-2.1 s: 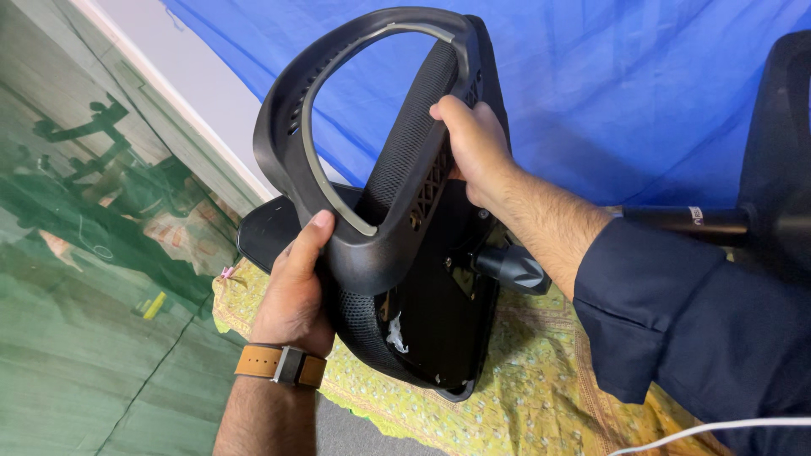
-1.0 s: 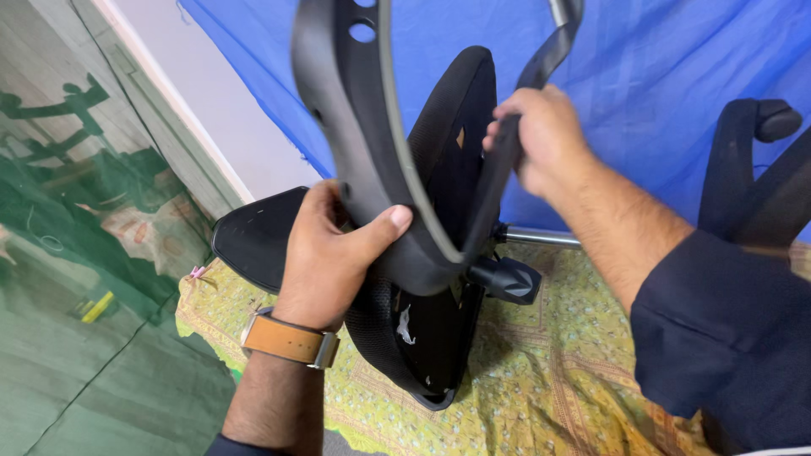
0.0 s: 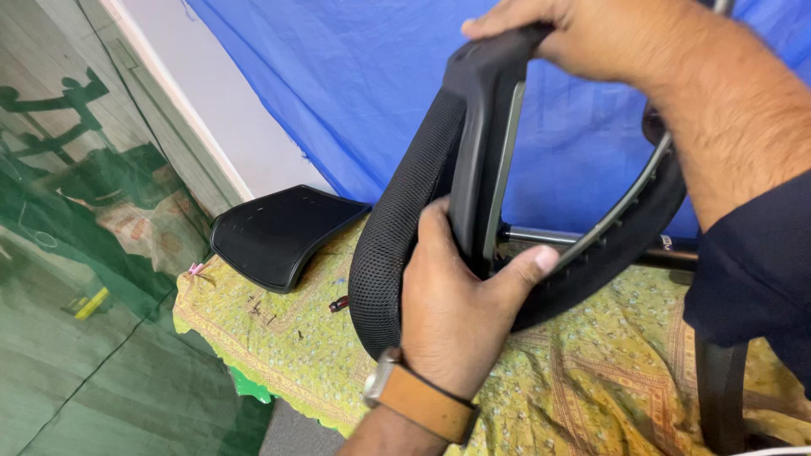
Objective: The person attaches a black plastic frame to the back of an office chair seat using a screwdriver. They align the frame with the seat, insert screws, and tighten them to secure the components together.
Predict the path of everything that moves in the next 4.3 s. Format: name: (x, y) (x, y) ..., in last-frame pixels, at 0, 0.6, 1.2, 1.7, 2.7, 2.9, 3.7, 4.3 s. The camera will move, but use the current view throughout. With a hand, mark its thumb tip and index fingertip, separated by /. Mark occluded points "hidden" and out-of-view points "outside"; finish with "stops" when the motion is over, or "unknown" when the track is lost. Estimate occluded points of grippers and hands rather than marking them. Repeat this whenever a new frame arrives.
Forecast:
black plastic loop frame: (564, 165) (631, 198) (450, 154) (412, 145) (410, 157) (394, 142) (587, 125) (635, 189)
left hand: (546, 249)/(470, 206) (467, 245)/(489, 269) (407, 273)/(447, 296) (370, 238)/(333, 235) (301, 209)/(286, 208) (315, 202)/(282, 184) (552, 309)/(524, 242) (646, 397)/(606, 338)
right hand: (512, 41)/(472, 27) (796, 40)/(784, 57) (566, 6)/(571, 16) unknown

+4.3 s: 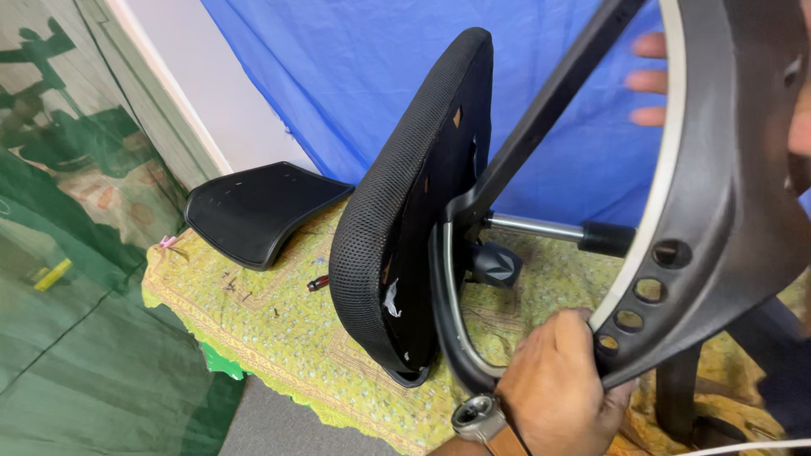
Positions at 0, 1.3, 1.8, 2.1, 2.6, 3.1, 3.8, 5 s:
black plastic loop frame: (621, 184) (527, 218) (498, 160) (486, 215) (512, 212) (571, 179) (528, 221) (562, 281)
left hand: (622, 386)/(586, 329) (484, 355)/(469, 325) (539, 346)/(504, 273) (490, 321)/(468, 280) (558, 373)/(515, 284) (679, 408)/(644, 297) (504, 295)/(511, 264) (428, 287)/(464, 316)
right hand: (727, 2)/(653, 29) (595, 50)/(574, 36) outside (531, 7)/(508, 20) (535, 119)/(526, 118) outside (571, 71)/(566, 61) (737, 108)/(658, 126)

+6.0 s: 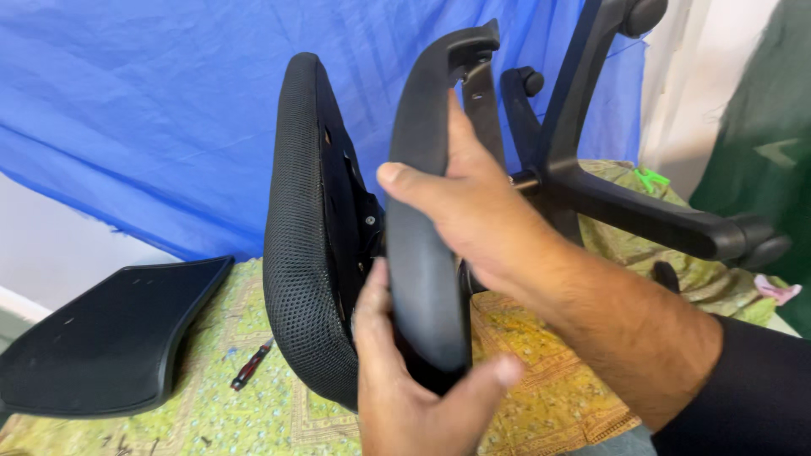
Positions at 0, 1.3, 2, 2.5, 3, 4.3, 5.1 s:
black plastic loop frame: (437, 209) (338, 222) (248, 216) (283, 223) (378, 115) (273, 167) (235, 142)
left hand: (492, 360)/(390, 272) (276, 295)/(227, 235) (106, 317)/(140, 285) (157, 323)/(166, 279) (303, 285)/(284, 220) (105, 59)/(156, 68) (41, 47)/(159, 13)
right hand: (381, 170)/(411, 76) (434, 239)/(425, 230) (342, 191)/(350, 151) (389, 208)/(382, 159) (528, 167)/(495, 91) (388, 201)/(375, 193) (329, 197)/(312, 188)

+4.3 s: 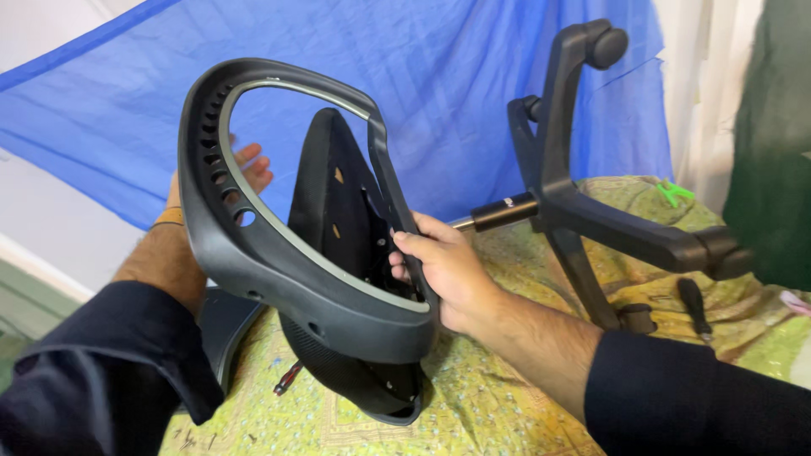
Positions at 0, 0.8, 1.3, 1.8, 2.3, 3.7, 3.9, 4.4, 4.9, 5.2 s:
black plastic loop frame: (310, 209) (275, 193) (265, 194) (263, 198) (265, 201) (267, 222) (273, 222) (271, 218) (278, 224) (280, 222)
left hand: (201, 137)/(234, 140) (148, 148)/(225, 110) (173, 208)/(214, 183) (173, 213)/(214, 203) (232, 238)/(269, 231) (255, 305)/(266, 297) (236, 280)/(272, 276) (249, 265)/(278, 272) (248, 282)/(282, 276) (250, 281)/(276, 269)
right hand: (398, 235)/(388, 229) (353, 232)/(341, 225) (312, 176)/(305, 161) (310, 189)/(316, 164) (327, 206)/(323, 176) (330, 229)/(350, 206) (332, 231)/(351, 207) (326, 232)/(349, 203) (351, 231)/(360, 211) (350, 230)/(354, 216)

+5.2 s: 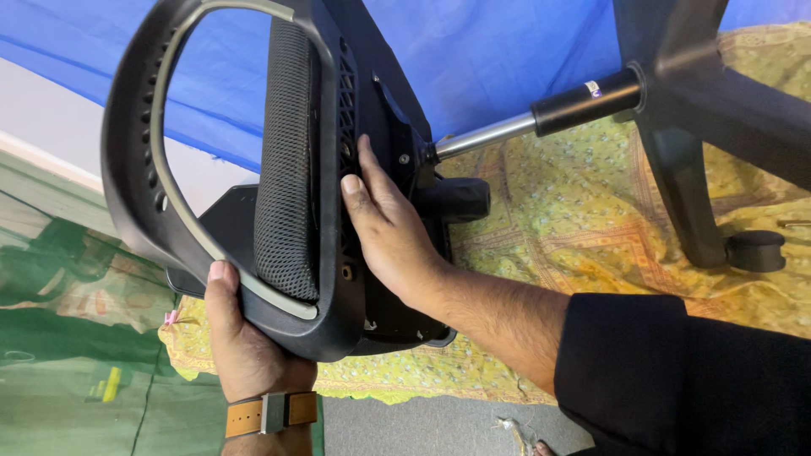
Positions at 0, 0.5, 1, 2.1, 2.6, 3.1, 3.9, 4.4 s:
black plastic loop frame: (238, 171) (231, 167) (226, 161) (232, 164) (237, 165) (243, 176) (238, 210) (238, 207)
small metal screw: (795, 224) (795, 224) (795, 224) (795, 224) (795, 224) (795, 224) (795, 224) (730, 216)
left hand: (215, 266)/(256, 231) (205, 269)/(249, 241) (195, 236)/(243, 218) (242, 276)/(178, 239) (355, 347)/(286, 201) (347, 339)/(305, 202) (348, 347)/(301, 210) (352, 345)/(305, 207)
right hand: (342, 177)/(353, 137) (320, 201)/(333, 163) (320, 180)/(335, 159) (302, 182)/(338, 162) (303, 174)/(339, 151) (481, 307)/(485, 308) (595, 334)/(594, 308) (766, 201)/(767, 197)

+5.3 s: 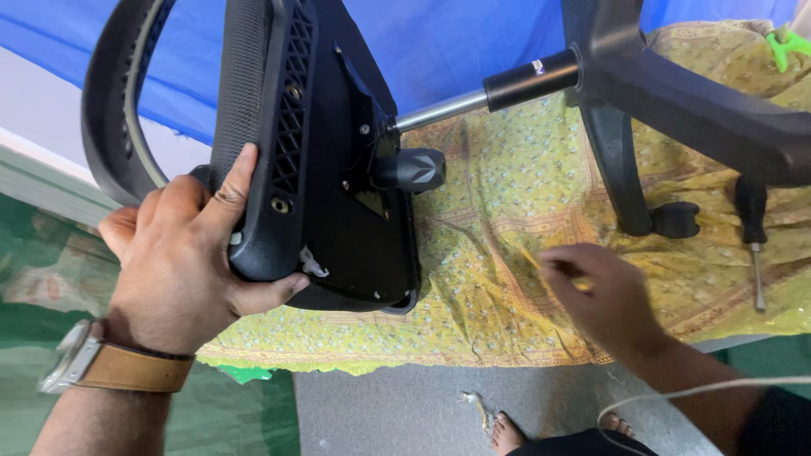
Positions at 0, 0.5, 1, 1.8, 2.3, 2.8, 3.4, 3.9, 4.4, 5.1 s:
black plastic loop frame: (209, 114) (187, 128) (176, 133) (217, 98) (217, 101) (229, 110) (222, 118) (209, 134) (219, 146) (230, 138)
small metal screw: (582, 285) (276, 193) (200, 202) (257, 199) (270, 192) (285, 175) (278, 186) (272, 193) hidden hidden
left hand: (297, 299)/(252, 153) (306, 290)/(240, 154) (308, 281)/(239, 138) (316, 255)/(258, 136) (320, 266)/(247, 155) (323, 271)/(260, 157) (326, 284)/(274, 171) (326, 286)/(285, 222) (328, 284)/(294, 229) (321, 288)/(287, 230)
right hand: (547, 270)/(547, 255) (331, 176)/(329, 164) (313, 168)/(313, 175) (306, 150)/(305, 165) (313, 165)/(316, 175) (316, 196)/(326, 191) (309, 208)/(328, 208) (327, 205)/(326, 206) (326, 208)/(326, 206) (319, 208)/(322, 207)

